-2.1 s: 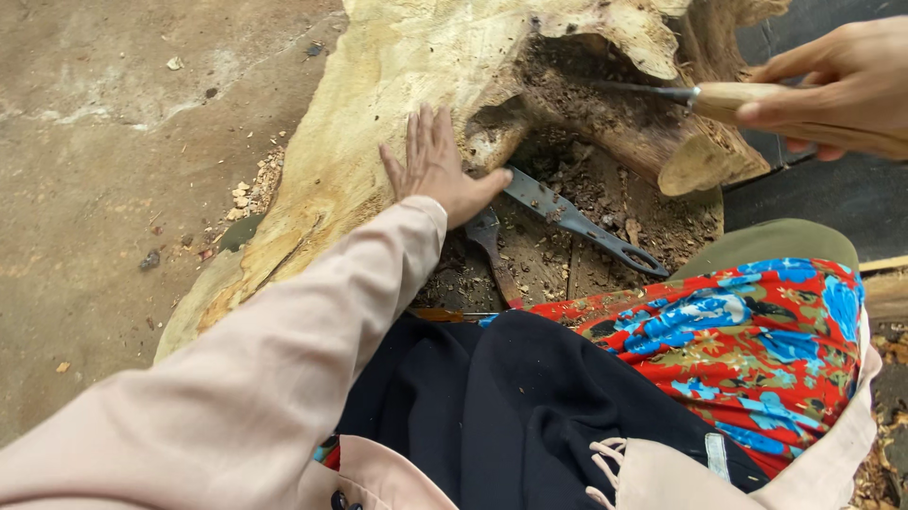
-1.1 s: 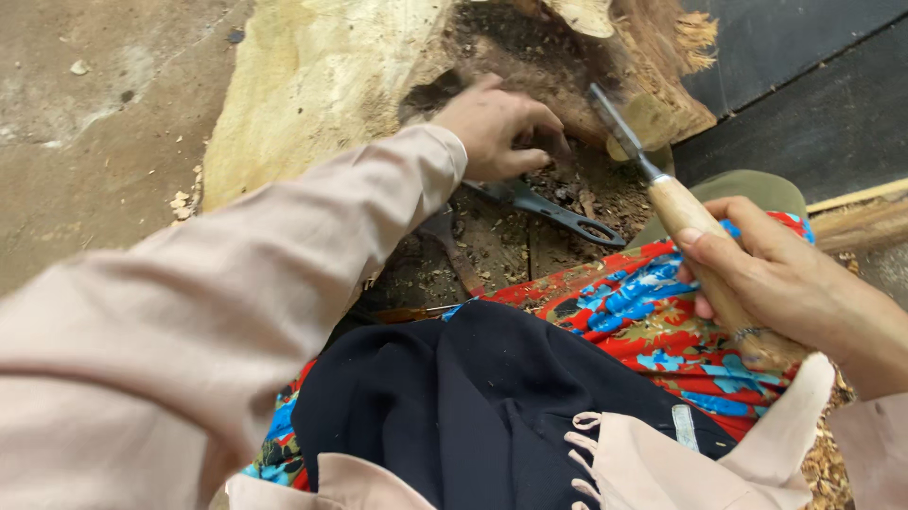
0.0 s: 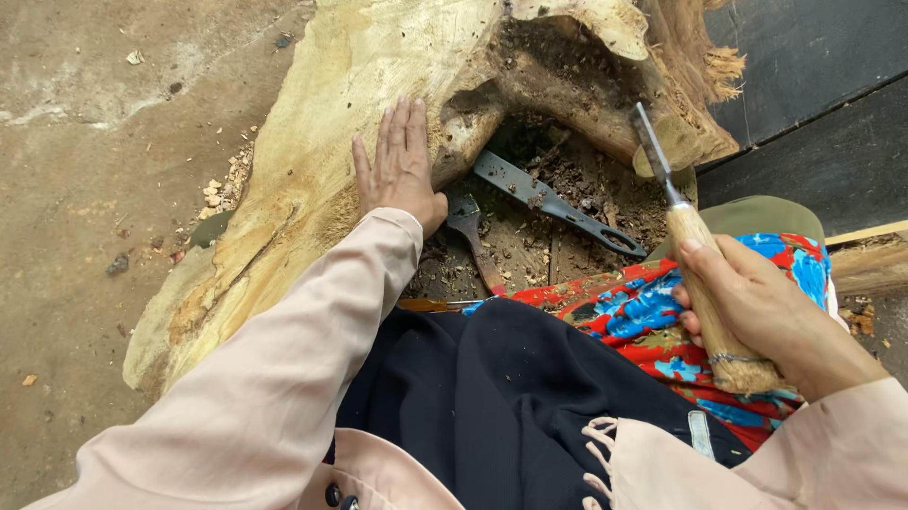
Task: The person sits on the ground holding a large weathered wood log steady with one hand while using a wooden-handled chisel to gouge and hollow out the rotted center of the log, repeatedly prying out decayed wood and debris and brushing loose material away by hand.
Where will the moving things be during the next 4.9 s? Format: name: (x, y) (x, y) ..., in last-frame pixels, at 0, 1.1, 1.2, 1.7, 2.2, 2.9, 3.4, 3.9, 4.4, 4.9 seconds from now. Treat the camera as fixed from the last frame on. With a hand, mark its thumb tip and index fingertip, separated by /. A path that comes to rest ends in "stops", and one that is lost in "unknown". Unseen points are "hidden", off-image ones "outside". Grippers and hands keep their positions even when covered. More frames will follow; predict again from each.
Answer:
wooden-handled chisel: (691, 235) (714, 205) (686, 184) (663, 182) (682, 175) (656, 161) (636, 133) (621, 146) (634, 157) (632, 170)
right hand: (681, 236)/(671, 260) (693, 210)/(714, 245) (674, 189)/(698, 226) (653, 183)/(668, 215) (669, 193)/(709, 197) (644, 176)/(656, 178) (619, 128)/(615, 162) (625, 123)/(598, 151) (631, 132)/(615, 167) (632, 206)/(638, 212)

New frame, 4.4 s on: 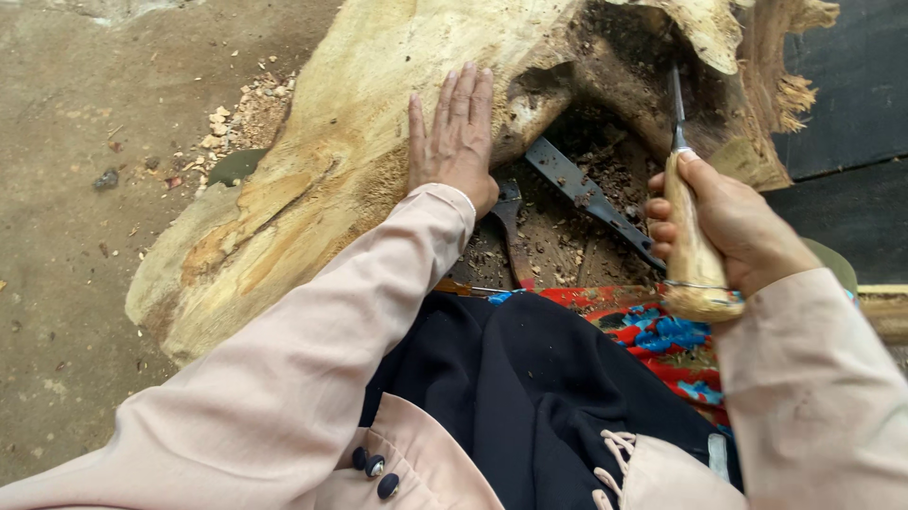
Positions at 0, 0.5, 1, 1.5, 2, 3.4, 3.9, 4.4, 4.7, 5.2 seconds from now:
wooden-handled chisel: (682, 177) (678, 190) (704, 204) (686, 172) (708, 210) (690, 203) (659, 175) (657, 190) (657, 196) (671, 267)
left hand: (464, 177)/(482, 66) (465, 177)/(476, 66) (466, 181)/(473, 70) (458, 179)/(472, 68) (465, 184)/(475, 73) (464, 185)/(470, 74) (465, 184)/(467, 76) (467, 186)/(469, 75) (492, 174)/(466, 73) (584, 132)/(583, 45)
right hand: (686, 151)/(660, 183) (671, 227)/(673, 233) (714, 218)/(692, 244) (693, 162)/(656, 201) (716, 220)/(700, 259) (700, 200)/(672, 236) (653, 177)/(662, 209) (649, 205)/(677, 213) (639, 222)/(669, 227) (662, 293)/(655, 288)

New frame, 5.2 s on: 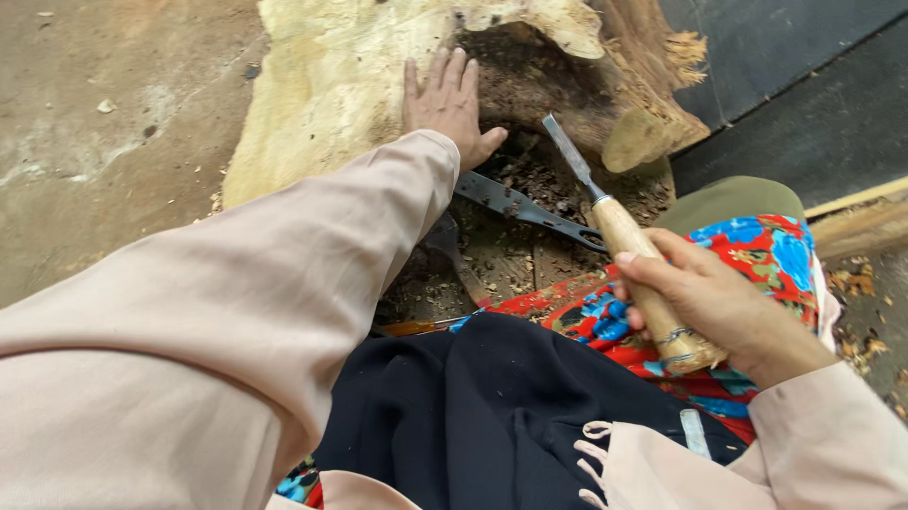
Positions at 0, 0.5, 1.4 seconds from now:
wooden-handled chisel: (620, 229) (573, 198) (568, 145)
left hand: (505, 131)/(477, 56) (436, 178)/(388, 108) (420, 222)/(369, 127)
right hand: (617, 258)/(616, 255) (576, 209)/(570, 232) (566, 141)/(562, 176)

